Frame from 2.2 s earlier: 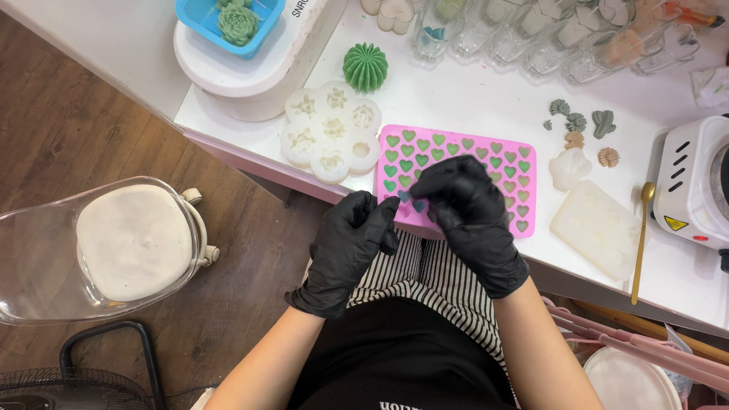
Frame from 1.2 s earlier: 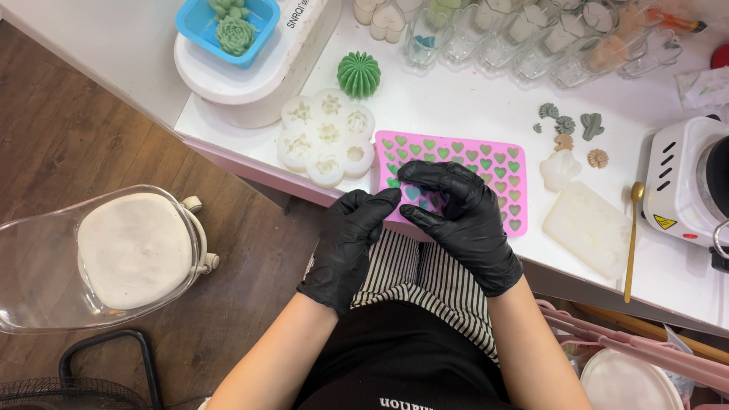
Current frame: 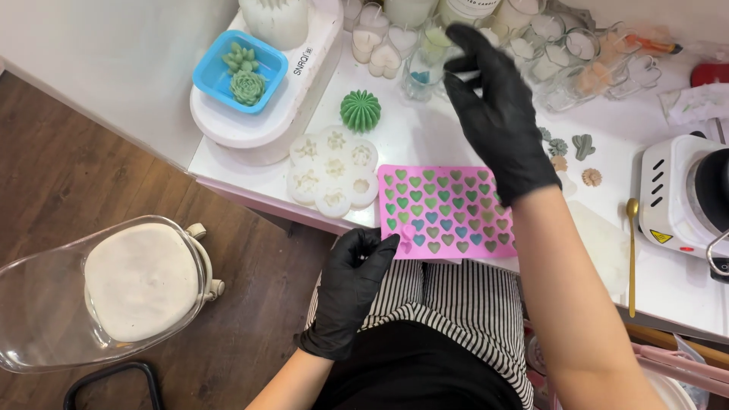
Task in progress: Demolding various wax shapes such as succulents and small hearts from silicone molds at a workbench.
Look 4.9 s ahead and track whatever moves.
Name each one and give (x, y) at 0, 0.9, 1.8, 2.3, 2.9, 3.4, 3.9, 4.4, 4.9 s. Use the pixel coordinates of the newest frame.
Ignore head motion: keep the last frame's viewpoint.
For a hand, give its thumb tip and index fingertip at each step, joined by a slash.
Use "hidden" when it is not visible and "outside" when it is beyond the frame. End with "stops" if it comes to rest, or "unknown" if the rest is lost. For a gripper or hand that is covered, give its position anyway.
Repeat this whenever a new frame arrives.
small blue wax heart: (418, 239) (418, 239) (430, 229) (430, 220) hidden hidden hidden hidden hidden
small blue wax heart: (418, 224) (418, 224) (418, 224) (418, 224) (418, 224) (418, 224) (418, 224) (420, 220) (438, 212)
left hand: (394, 246)/(388, 249) (387, 240)/(375, 229) (416, 253)/(413, 232) (418, 249)/(420, 241) (395, 250)/(390, 244) (389, 219)/(386, 216) (393, 220)/(383, 217) (406, 225)/(391, 216) (418, 226)/(417, 211)
right hand: (450, 79)/(455, 32) (445, 228)/(431, 214) (417, 254)/(411, 202) (424, 236)/(413, 203) (428, 61)/(449, 10) (470, 222)/(422, 225) (442, 219)/(423, 223) (414, 239)/(416, 196) (432, 224)/(431, 197)

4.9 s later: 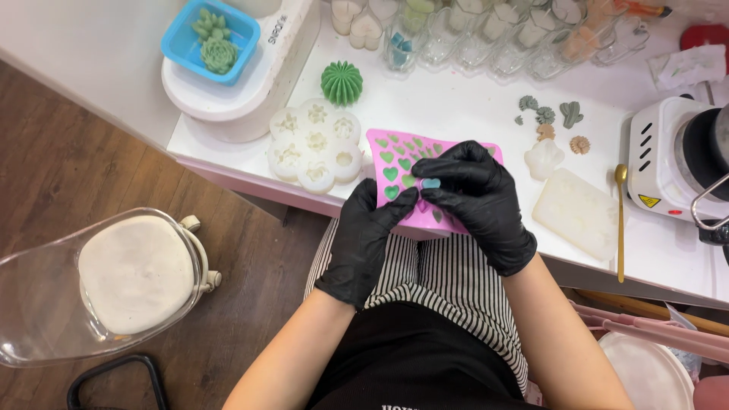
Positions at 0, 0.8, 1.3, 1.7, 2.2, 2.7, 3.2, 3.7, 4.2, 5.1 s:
pink silicone heart mold: (436, 182) (433, 195) (434, 204) (425, 198) (426, 194) (428, 193) (430, 190) (438, 204) (426, 190) (426, 197)
small blue wax heart: (431, 183) (425, 198) hidden hidden hidden hidden hidden hidden hidden hidden
small blue wax heart: (415, 191) (415, 191) (415, 191) (415, 191) (415, 191) (415, 191) (434, 192) (455, 29) hidden hidden
left hand: (410, 199)/(410, 185) (398, 212)/(394, 188) (394, 222)/(381, 197) (380, 202)/(370, 198) (383, 196)/(373, 190) (404, 207)/(391, 185) (407, 202)/(404, 177) (403, 213)/(398, 193) (386, 192)/(383, 175) (418, 246)/(408, 223)
right hand: (425, 196)/(423, 168) (418, 208)/(418, 183) (440, 39)/(439, 0) (430, 186)/(416, 171) (428, 210)/(406, 189) (437, 192)/(437, 161) (420, 210)/(422, 175) (444, 45)/(448, 5) (453, 181)/(424, 180) (527, 157)/(484, 159)

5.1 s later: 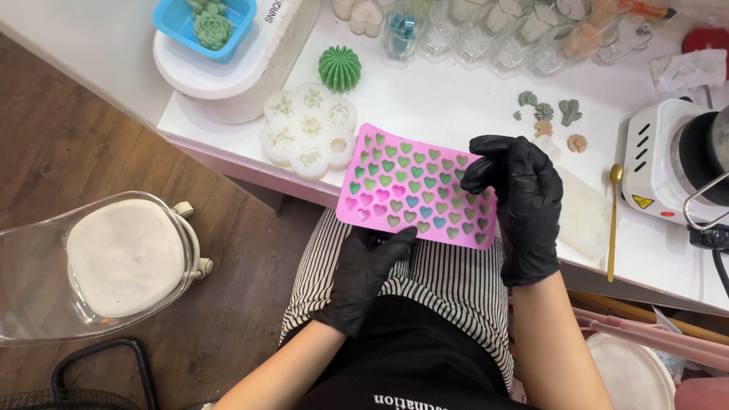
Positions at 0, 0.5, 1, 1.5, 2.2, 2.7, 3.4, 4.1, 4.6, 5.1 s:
small blue wax heart: (411, 202) (411, 202) (425, 175) (408, 167) hidden hidden hidden hidden hidden hidden
small blue wax heart: (425, 212) (425, 212) (425, 212) (425, 212) (425, 212) (425, 212) (443, 187) (450, 76) hidden hidden
left hand: (409, 237)/(400, 214) (402, 217)/(389, 187) (393, 219)/(394, 197) (392, 212)/(399, 190) (401, 229)/(400, 210) (415, 230)/(413, 211) (411, 215)/(420, 202) (407, 222)/(408, 204) (395, 213)/(399, 204) (389, 203)/(389, 188)
right hand: (522, 149)/(479, 151) (433, 193)/(424, 172) (413, 210)/(413, 173) (410, 198)/(406, 175) outside (424, 213)/(426, 174) (426, 205)/(432, 171) (444, 91)/(437, 72) (454, 151)/(419, 162) (427, 207)/(408, 191)

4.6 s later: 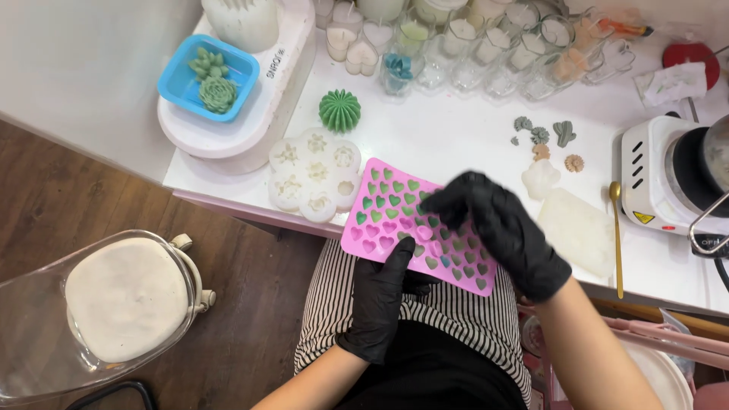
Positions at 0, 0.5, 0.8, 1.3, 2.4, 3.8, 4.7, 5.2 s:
pink silicone heart mold: (420, 227) (426, 226) (429, 230) (427, 223) (423, 218) hidden (510, 158) (510, 158)
small blue wax heart: (445, 261) (445, 261) (445, 261) (445, 261) (461, 260) hidden hidden hidden
steel melting pot: (718, 157) (718, 157) (718, 157) (718, 157) (718, 157) (718, 157) (695, 177) outside
long gold spoon: (617, 239) (617, 239) (617, 239) (617, 239) (617, 239) (632, 218) outside outside
orange wax cactus: hidden hidden hidden hidden outside outside (706, 162) outside
left hand: (409, 249)/(411, 238) (404, 240)/(401, 224) (400, 244)/(394, 220) (413, 258)/(408, 237) (420, 264)/(419, 235) unknown
right hand: (470, 195)/(433, 201) (443, 245)/(422, 228) (432, 253)/(420, 234) (449, 263)/(445, 243) (432, 275)/(438, 235) (610, 286)/(627, 288) unknown

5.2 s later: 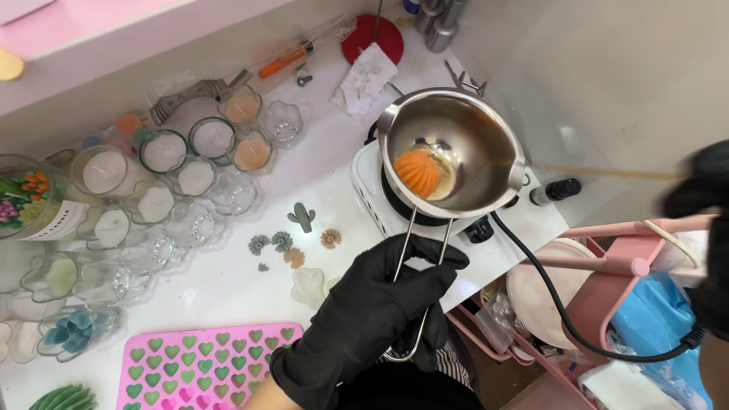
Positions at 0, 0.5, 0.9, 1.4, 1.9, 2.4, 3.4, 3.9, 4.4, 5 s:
steel melting pot: (451, 154) (443, 165) (437, 168) (436, 168) (433, 160) (434, 165) (436, 166) (441, 165) (446, 168) (442, 173)
long gold spoon: (604, 173) (481, 190) (478, 196) (470, 210) (473, 208) (469, 205) (491, 182) (493, 185) (504, 174) (518, 159)
orange wax cactus: (417, 173) (411, 185) (417, 184) (420, 190) (422, 183) (417, 181) (414, 174) (416, 183) (420, 192) (425, 209)
left hand: (445, 272)/(460, 263) (430, 292)/(447, 276) (428, 296)/(442, 279) (427, 294)/(441, 278) (427, 289)/(429, 265) (429, 291)/(428, 263) (426, 293)/(424, 266) (424, 303)/(412, 246) (418, 311)/(397, 231) (392, 316)/(390, 254)
right hand: (676, 214)/(665, 197) (536, 198)/(524, 183) (536, 214)/(515, 198) (510, 239)/(487, 213) (514, 233)/(490, 214) (518, 229)/(493, 213) (531, 181)/(516, 174) (516, 181)/(503, 177) (549, 152)/(538, 160) (575, 131)/(558, 139)

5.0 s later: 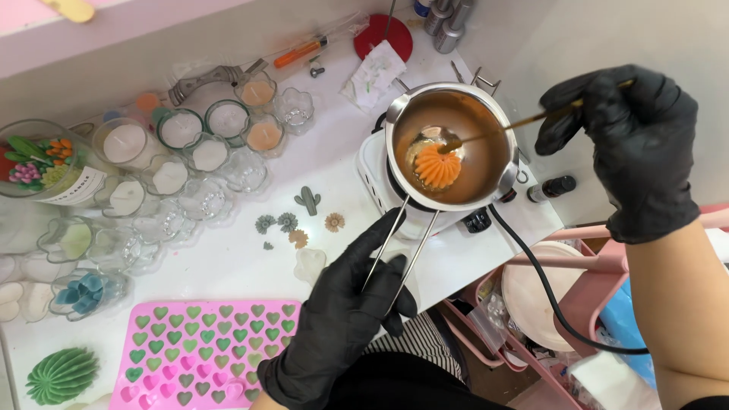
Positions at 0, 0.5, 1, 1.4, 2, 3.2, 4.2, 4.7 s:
pink silicone heart mold: (212, 354) (212, 354) (212, 354) (212, 354) (223, 345) (245, 352) (229, 355) (225, 364)
steel melting pot: (451, 147) (440, 136) stops
long gold spoon: (530, 118) (538, 154) (463, 183) hidden hidden hidden hidden hidden
orange wax cactus: (437, 165) (429, 183) (429, 183) (429, 183) (429, 183) (429, 183) (429, 183) hidden
clear flower-shaped glass cup: (121, 246) (121, 246) (121, 246) (121, 246) (121, 246) (121, 246) (104, 228) (179, 277)
left hand: (400, 269)/(399, 215) (261, 359)/(272, 315) outside outside outside outside outside outside
right hand: (586, 93)/(568, 105) (577, 131)/(569, 121) (442, 371)/(444, 348) outside/(230, 404) outside/(237, 407) outside (65, 325)/outside (151, 360)/(112, 357)

